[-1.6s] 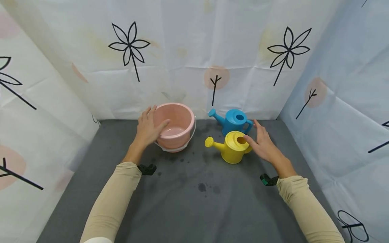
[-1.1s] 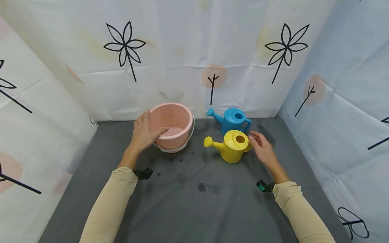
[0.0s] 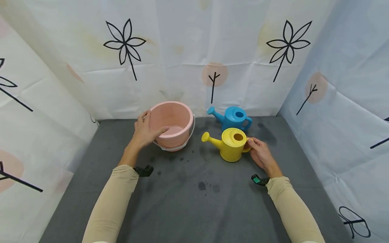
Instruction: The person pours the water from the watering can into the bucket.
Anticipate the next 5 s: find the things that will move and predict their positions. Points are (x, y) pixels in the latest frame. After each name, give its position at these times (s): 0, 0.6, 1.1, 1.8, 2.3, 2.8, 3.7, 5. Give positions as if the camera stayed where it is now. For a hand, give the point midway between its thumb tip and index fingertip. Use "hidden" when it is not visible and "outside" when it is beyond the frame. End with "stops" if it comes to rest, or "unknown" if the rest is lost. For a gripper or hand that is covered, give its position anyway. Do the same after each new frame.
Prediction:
yellow watering can: (232, 145) (232, 146) (233, 139) (221, 127) (215, 124) (210, 120) (206, 119) (205, 115)
right hand: (246, 140) (246, 139) (250, 133) (237, 120) (229, 115) (223, 111) (216, 108) (211, 103)

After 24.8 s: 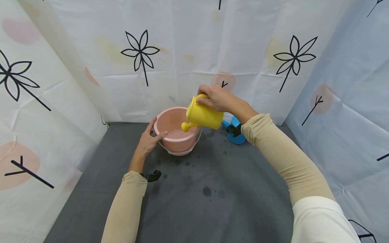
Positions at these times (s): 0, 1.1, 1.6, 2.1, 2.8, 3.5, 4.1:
yellow watering can: (205, 113) (204, 113) (203, 113) (202, 113) (199, 112) stops
right hand: (197, 100) (194, 100) (192, 100) (189, 100) (186, 102) stops

